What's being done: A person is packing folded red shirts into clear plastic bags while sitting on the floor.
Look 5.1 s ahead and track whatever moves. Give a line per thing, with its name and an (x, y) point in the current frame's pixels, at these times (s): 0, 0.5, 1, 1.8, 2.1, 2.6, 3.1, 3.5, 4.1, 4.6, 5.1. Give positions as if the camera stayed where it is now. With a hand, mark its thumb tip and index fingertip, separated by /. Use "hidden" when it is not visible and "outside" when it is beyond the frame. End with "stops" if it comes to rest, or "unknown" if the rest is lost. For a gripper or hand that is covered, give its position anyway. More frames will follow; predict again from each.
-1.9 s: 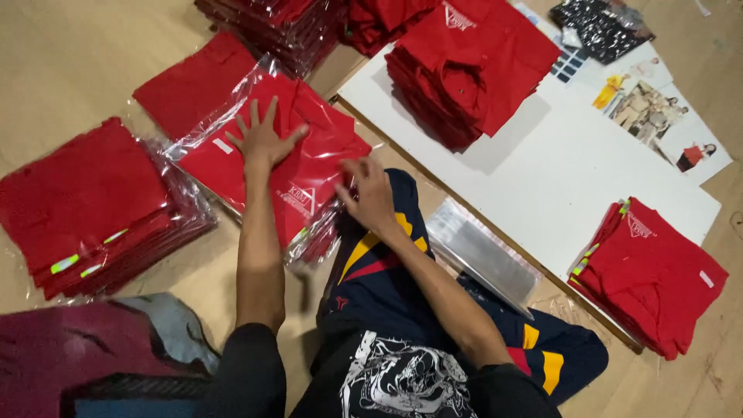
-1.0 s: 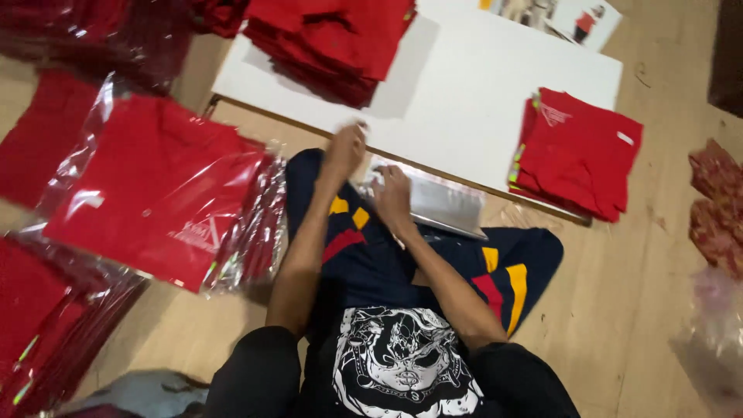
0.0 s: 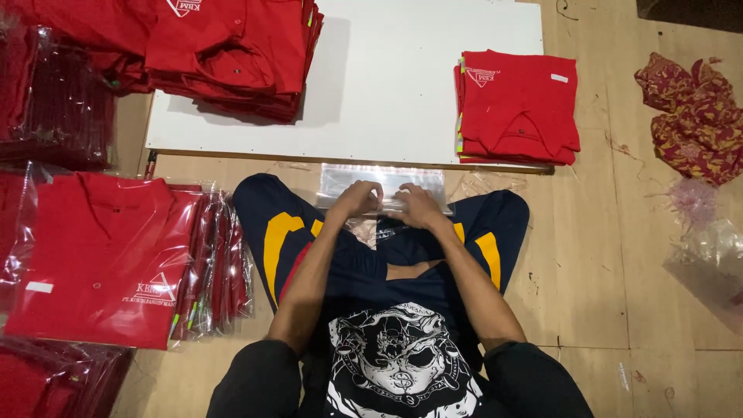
clear plastic bag: (382, 188) (378, 158) (398, 95) (393, 115) (390, 111) (389, 142) (389, 123) (383, 123) (384, 119) (384, 131) (383, 128)
left hand: (374, 208)/(378, 202) (384, 170)/(394, 155) (386, 128)/(393, 113) (392, 153)/(391, 152) (390, 132)/(389, 139) (379, 162)/(380, 158) (387, 154)/(391, 149) (386, 141)/(388, 135) (388, 133)/(391, 128) (383, 138)/(385, 132) (380, 139)/(382, 133)
right hand: (390, 215)/(394, 200) (407, 179)/(407, 164) (420, 121)/(419, 126) (399, 165)/(399, 160) (376, 176)/(394, 145) (397, 167)/(396, 152) (397, 166)/(399, 172) (392, 172)/(395, 165) (385, 166)/(387, 154) (381, 173)/(376, 156) (387, 169)/(378, 163)

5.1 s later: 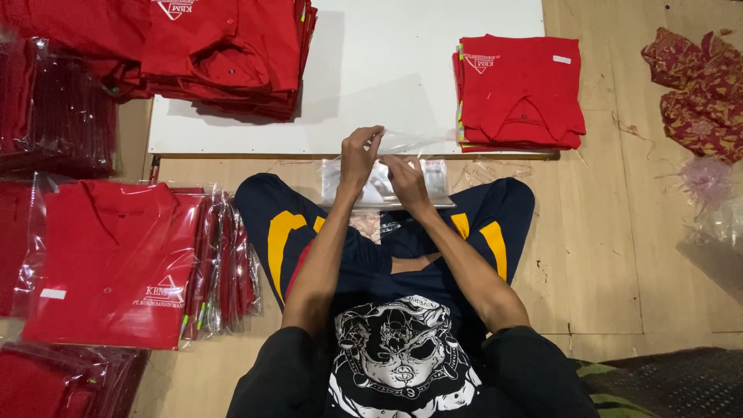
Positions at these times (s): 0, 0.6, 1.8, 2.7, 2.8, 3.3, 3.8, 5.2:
clear plastic bag: (383, 122) (383, 111) (385, 117) (382, 113) (382, 112) (385, 115) (395, 118) (415, 157)
left hand: (382, 134)/(383, 127) (380, 130)/(382, 123) (388, 145)/(390, 138) (387, 142)/(389, 135) (387, 143)/(390, 136) (392, 150)/(395, 142) (406, 151)/(408, 144) (444, 184)/(441, 172)
right hand: (390, 164)/(380, 158) (383, 186)/(383, 166) (391, 174)/(389, 163) (394, 183)/(380, 165) (391, 186)/(389, 189) (393, 160)/(395, 151) (400, 165)/(404, 167) (391, 139)/(398, 107)

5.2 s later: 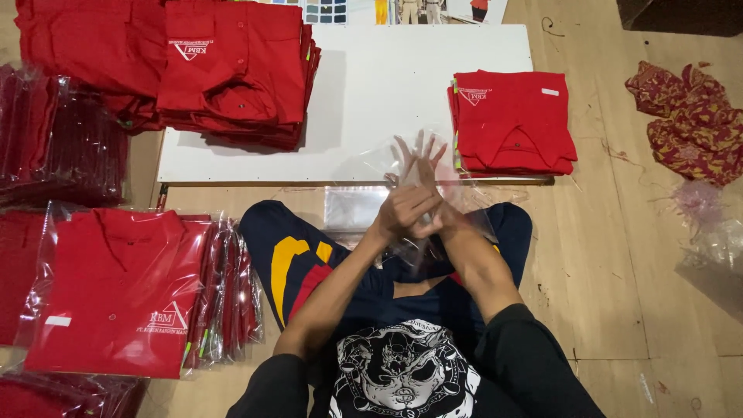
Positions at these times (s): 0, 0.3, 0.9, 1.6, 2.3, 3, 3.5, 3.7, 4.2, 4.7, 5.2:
clear plastic bag: (412, 186) (407, 168) (404, 178) (393, 164) (394, 132) (371, 84) stops
folded red polo shirt: (513, 121) (513, 121) (513, 121) (513, 121) (513, 121) (513, 121) (516, 120) (517, 121) (512, 124) (440, 139) (388, 138)
left hand: (440, 212)/(437, 200) (433, 196)/(436, 193) (443, 211)/(451, 207) (409, 184)/(418, 185) (373, 177)/(378, 173) (418, 180)/(416, 168) (422, 181)/(420, 170) (423, 182)/(421, 172) (424, 176)/(427, 169) (394, 149)/(378, 147) (354, 169)/(337, 177)
right hand: (388, 169)/(394, 140) (388, 156)/(395, 139) (381, 171)/(377, 148) (375, 147)/(377, 129) (405, 196)/(406, 185) (470, 172)/(468, 174) (478, 160)/(478, 173) (491, 150)/(484, 166) (484, 149)/(485, 157) (425, 181)/(443, 179) (424, 164)/(438, 158)

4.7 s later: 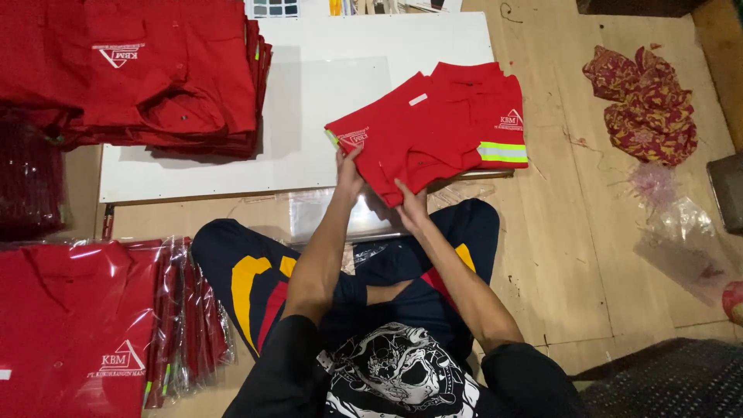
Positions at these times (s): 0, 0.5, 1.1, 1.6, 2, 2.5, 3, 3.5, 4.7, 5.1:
folded red polo shirt: (404, 137) (352, 134) (338, 142) (348, 137) (346, 136) (345, 135) (347, 136) (352, 146) (355, 169) (353, 172)
left hand: (360, 142)/(344, 140) (320, 164)/(303, 173) (341, 191)/(331, 194) (364, 184)/(357, 180) (363, 184)/(360, 180) (362, 182)/(359, 180) (359, 178)/(355, 177) (352, 179)/(334, 177) (315, 172)/(308, 160) (312, 175)/(308, 168)
right hand: (393, 174)/(412, 171) (392, 155)/(406, 149) (396, 133)/(416, 128) (384, 164)/(394, 158) (378, 179)/(385, 168) (382, 188)/(383, 187) (412, 186)/(433, 170) (389, 169)/(395, 172) (396, 170)/(409, 155) (393, 171)/(412, 138)

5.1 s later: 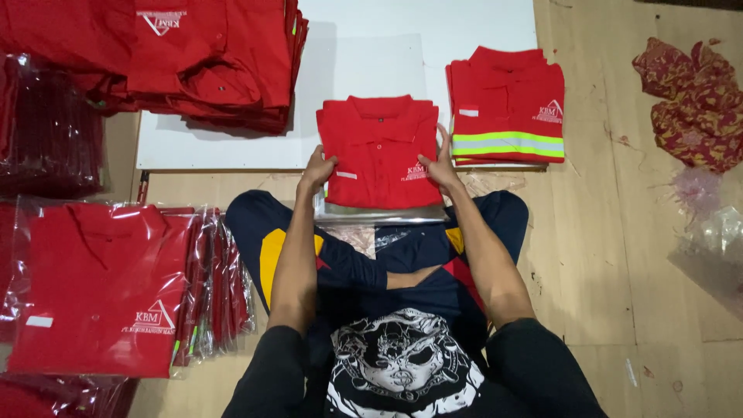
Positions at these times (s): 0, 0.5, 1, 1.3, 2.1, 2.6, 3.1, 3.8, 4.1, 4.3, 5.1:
clear plastic bag: (366, 72) (366, 72) (366, 72) (366, 72) (366, 72) (337, 118) (342, 114) (362, 114) (371, 113) (368, 113) (370, 97)
folded red polo shirt: (380, 151) (387, 143) (395, 135) (394, 137) (406, 134) (416, 138) (412, 129) (392, 156) (393, 161) (414, 164) (422, 153)
left hand: (337, 158)/(334, 151) (376, 159)/(365, 128) (396, 160)/(389, 135) (398, 176)/(389, 145) (346, 196)/(371, 166) (350, 181)/(366, 160) (350, 132)/(353, 119) (352, 116)/(349, 109) (359, 114)/(361, 109) (361, 120)/(366, 115) (388, 119)/(393, 111)
right hand: (418, 156)/(439, 124) (390, 138)/(391, 133) (375, 132)/(390, 136) (373, 136)/(388, 138) (401, 140)/(404, 135) (413, 148)/(414, 145) (412, 146)/(412, 135) (429, 180)/(410, 170) (430, 180)/(414, 171) (434, 175)/(420, 165) (422, 170)/(414, 158)

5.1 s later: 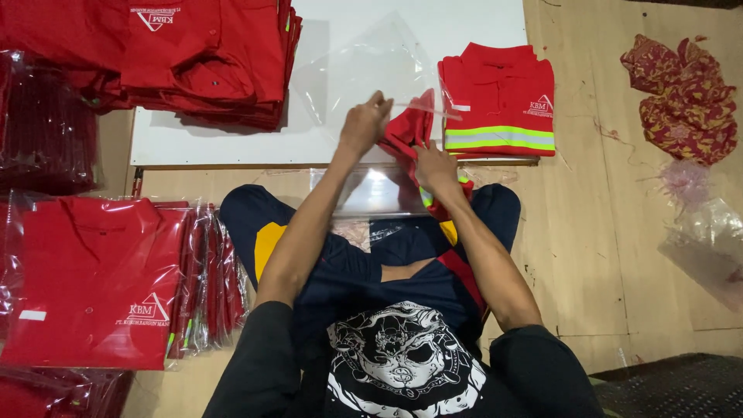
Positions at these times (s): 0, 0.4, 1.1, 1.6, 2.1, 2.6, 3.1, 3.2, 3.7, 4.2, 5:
clear plastic bag: (371, 81) (378, 93) (370, 102) (382, 114) (380, 125) (381, 132) stops
folded red polo shirt: (420, 145) (408, 134) (393, 125) (386, 126) (387, 121) (388, 136) stops
left hand: (386, 110)/(391, 102) (407, 134)/(420, 124) (315, 142)/(319, 143) (360, 150)/(374, 167) (354, 140)/(345, 133) (346, 148)/(338, 139) (341, 157)/(338, 151) (342, 159)/(340, 151) (347, 156)/(345, 150) (347, 155)/(347, 146) (339, 154)/(344, 146)
right hand: (420, 163)/(412, 151) (414, 159)/(418, 144) (399, 146)/(392, 127) (375, 134)/(373, 124) (387, 133)/(393, 120) (386, 130)/(412, 113) (372, 146)/(370, 126) (361, 141)/(358, 122) (350, 139)/(343, 124) (344, 135)/(341, 112) (341, 139)/(337, 115)

